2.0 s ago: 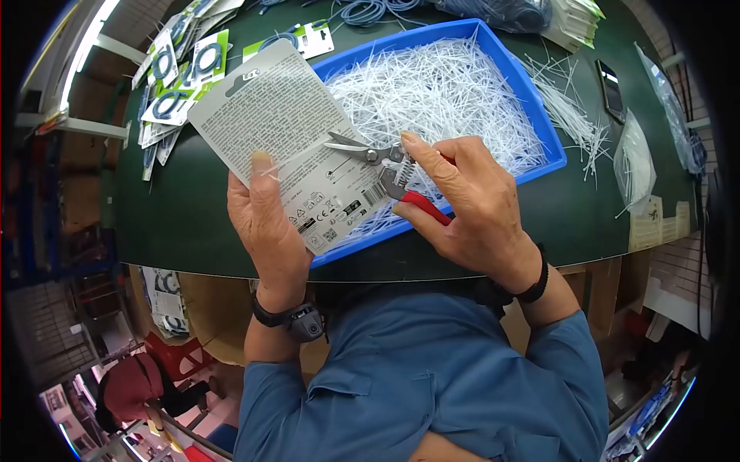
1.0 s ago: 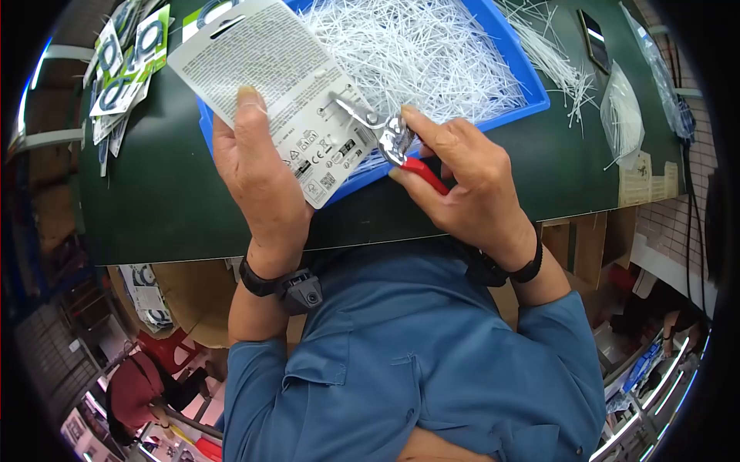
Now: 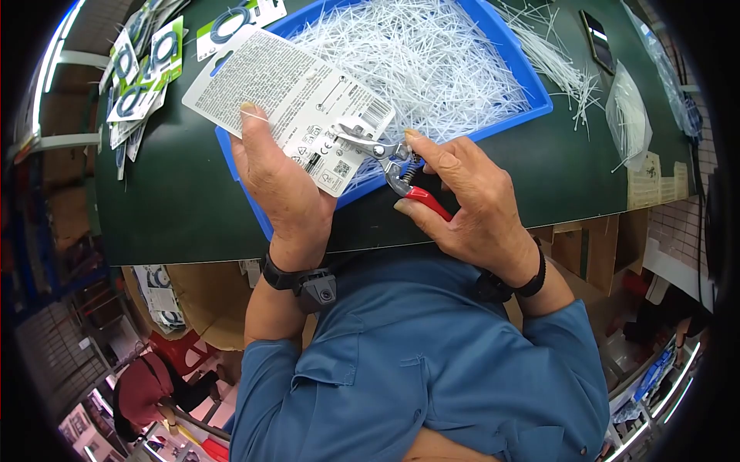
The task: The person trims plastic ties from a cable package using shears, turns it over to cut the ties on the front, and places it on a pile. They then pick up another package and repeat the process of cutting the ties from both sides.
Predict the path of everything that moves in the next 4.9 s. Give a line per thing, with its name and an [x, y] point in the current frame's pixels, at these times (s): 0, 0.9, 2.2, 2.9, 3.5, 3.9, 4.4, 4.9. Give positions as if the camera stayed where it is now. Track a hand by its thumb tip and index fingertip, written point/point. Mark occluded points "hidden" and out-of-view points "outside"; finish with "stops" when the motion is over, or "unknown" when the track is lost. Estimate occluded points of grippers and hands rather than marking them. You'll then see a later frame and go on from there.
red-handled shears: [395, 164] [380, 154] [366, 140] [305, 209] [314, 206] [344, 179] [338, 145] [358, 129]
USB-C cable package: [291, 106] [290, 95] [163, 193] [153, 221] [175, 215] [182, 228] [274, 294] [259, 297]
left hand: [243, 105]/[275, 79] [245, 112]/[271, 82] [146, 131]/[173, 157] [108, 140]/[159, 183] [125, 145]/[169, 177] [116, 159]/[188, 187] [169, 297]/[286, 214] [161, 321]/[253, 220]
right hand: [414, 200]/[406, 132] [401, 193]/[385, 119] [392, 182]/[362, 96] [360, 229]/[299, 177] [365, 227]/[309, 175] [367, 214]/[338, 155] [313, 210]/[323, 162] [323, 219]/[324, 171]

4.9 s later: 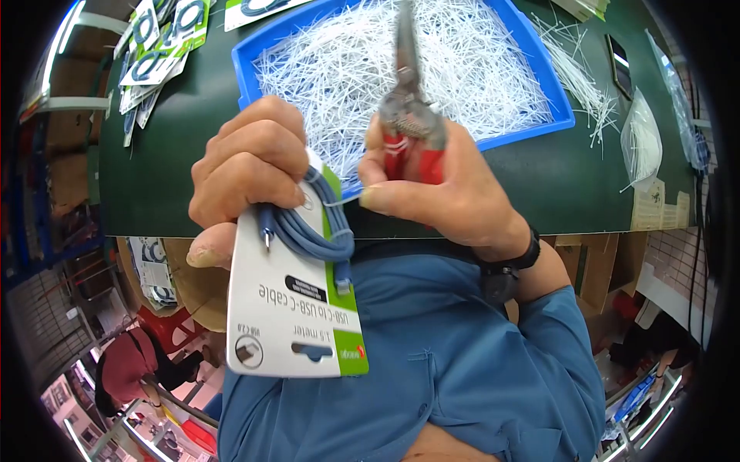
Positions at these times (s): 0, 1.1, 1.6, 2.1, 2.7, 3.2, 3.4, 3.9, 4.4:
red-handled shears: [409, 113] [465, 57] [466, 57] [449, 74] [378, 118] [375, 114] [384, 109] [400, 166] [400, 162]
USB-C cable package: [264, 7] [264, 7] outside outside [254, 105] [268, 99] [278, 90] [279, 104] [283, 101]
left hand: [176, 297]/[292, 191] [185, 67]/[177, 52] [276, 9]/outside outside [222, 113]/[220, 80] [245, 117]/[246, 81] [261, 108]/[257, 66] [246, 104]/[250, 79] [246, 103]/[247, 74]
right hand: [363, 200]/[368, 151] [445, 84]/[454, 51] [447, 82]/[456, 48] [439, 109]/[425, 39] [399, 169]/[391, 78] [393, 160]/[384, 69] [403, 157]/[395, 70] [414, 201]/[407, 127] [416, 203]/[406, 125]

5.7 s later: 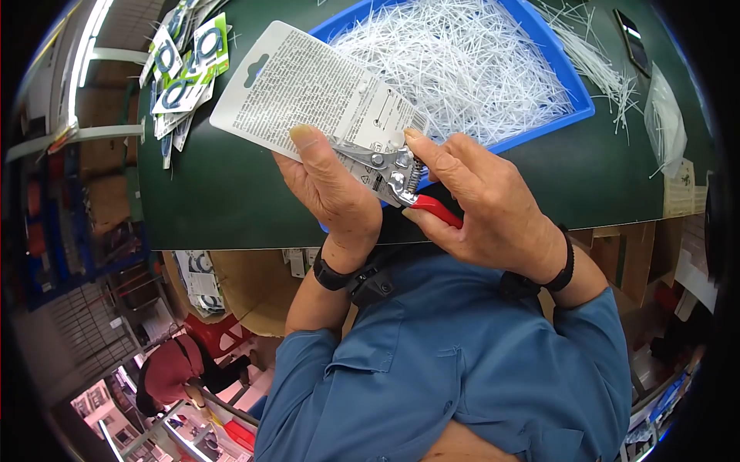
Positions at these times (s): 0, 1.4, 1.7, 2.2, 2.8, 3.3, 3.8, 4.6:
red-handled shears: [399, 171] [349, 206] [344, 207] [362, 193] [377, 176] [403, 202] [435, 173] [433, 93]
USB-C cable package: [324, 106] [204, 206] [203, 211] [216, 196] [292, 178] [305, 167] [219, 198] hidden
left hand: [297, 124]/[278, 88] [177, 124]/[209, 174] [170, 134]/[209, 187] [193, 117]/[230, 173] [294, 104]/[301, 146] [304, 108]/[319, 140] [188, 136]/[209, 174] [162, 239]/[165, 235]
right hand: [424, 208]/[408, 130] [403, 233]/[354, 172] [395, 228]/[345, 173] [419, 210]/[366, 166] [369, 179]/[368, 142] [374, 175]/[375, 159] [399, 222]/[397, 194] [417, 123]/[405, 78]

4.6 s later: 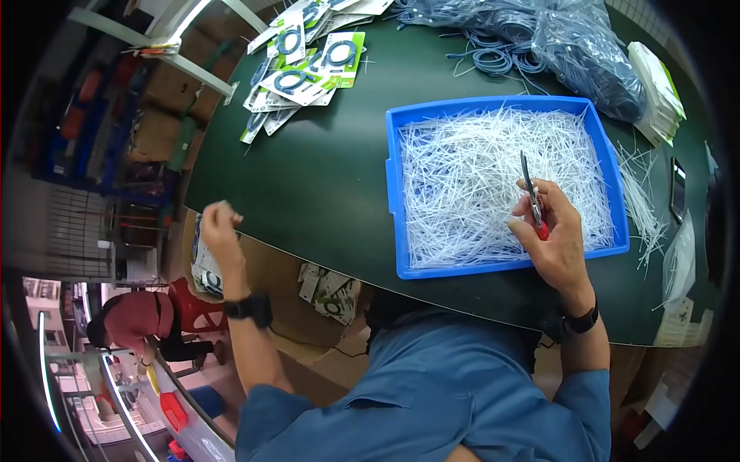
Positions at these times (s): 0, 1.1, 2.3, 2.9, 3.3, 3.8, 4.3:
red-handled shears: [535, 206] [527, 210] [517, 226] [506, 262] [508, 257] [490, 250] [494, 249]
USB-C cable package: hidden [324, 89] [461, 187] [452, 187] [452, 186] [458, 183] [461, 181]
left hand: [222, 206]/[226, 203] [306, 77]/[313, 63] [449, 192]/[452, 165] [426, 179]/[431, 164] [428, 179]/[436, 165] [431, 182]/[441, 159] [440, 185]/[442, 154]
right hand: [516, 222]/[521, 185] [521, 240]/[528, 181] [514, 259]/[533, 203] [507, 292]/[523, 237] [509, 289]/[522, 235] [492, 284]/[509, 222] [494, 291]/[507, 226]

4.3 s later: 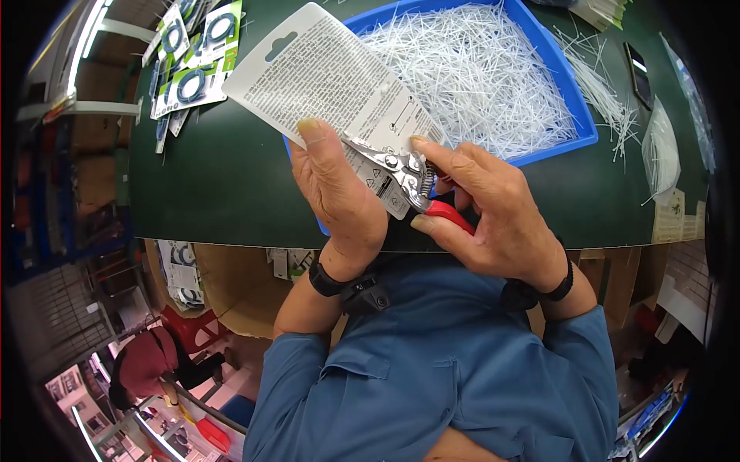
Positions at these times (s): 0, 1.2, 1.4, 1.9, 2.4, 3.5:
red-handled shears: [410, 173] [452, 158] [479, 130] [376, 211] [363, 211] [402, 181]
USB-C cable package: [335, 104] [378, 76] [325, 81] [211, 186] [219, 192] [299, 178]
left hand: [296, 119]/[308, 83] [359, 85]/[358, 59] [282, 85]/[308, 72] [195, 109]/[231, 162] [214, 102]/[247, 175] [302, 99]/[321, 156]
right hand: [430, 225]/[416, 140] [461, 201]/[471, 124] [479, 182]/[491, 102] [419, 244]/[381, 173] [409, 228]/[365, 175] [379, 212]/[397, 166]

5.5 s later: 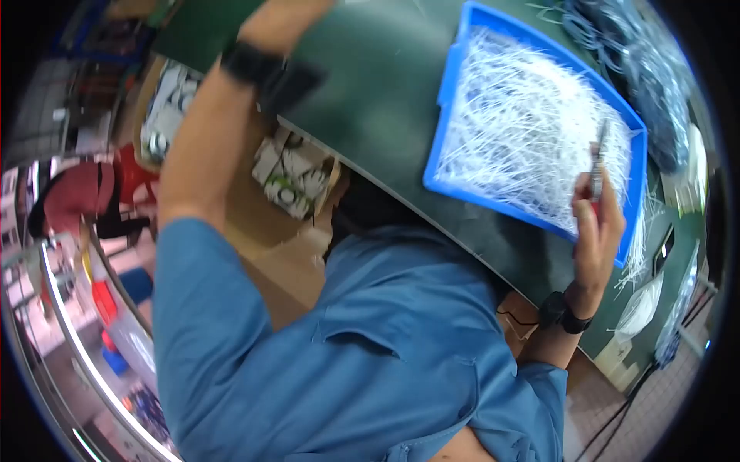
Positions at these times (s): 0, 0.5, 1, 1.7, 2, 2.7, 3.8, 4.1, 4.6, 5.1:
red-handled shears: [597, 176] [571, 186] [575, 191] [580, 198] [573, 203] [557, 221] [560, 203] [563, 203] [620, 215] [544, 208]
USB-C cable package: hidden [524, 90] [537, 103] [570, 122] [562, 135] [545, 112] [573, 115] [589, 127] [571, 92] [496, 58]
left hand: outside [509, 67]/[506, 55] [524, 87]/[522, 71] [561, 131]/[554, 105] [553, 142]/[550, 115] [531, 92]/[538, 85] [564, 110]/[555, 91] [590, 122]/[575, 104] [568, 60]/[566, 68] [543, 7]/[536, 65]
right hand: [587, 194]/[601, 154] [552, 223]/[599, 176] unknown

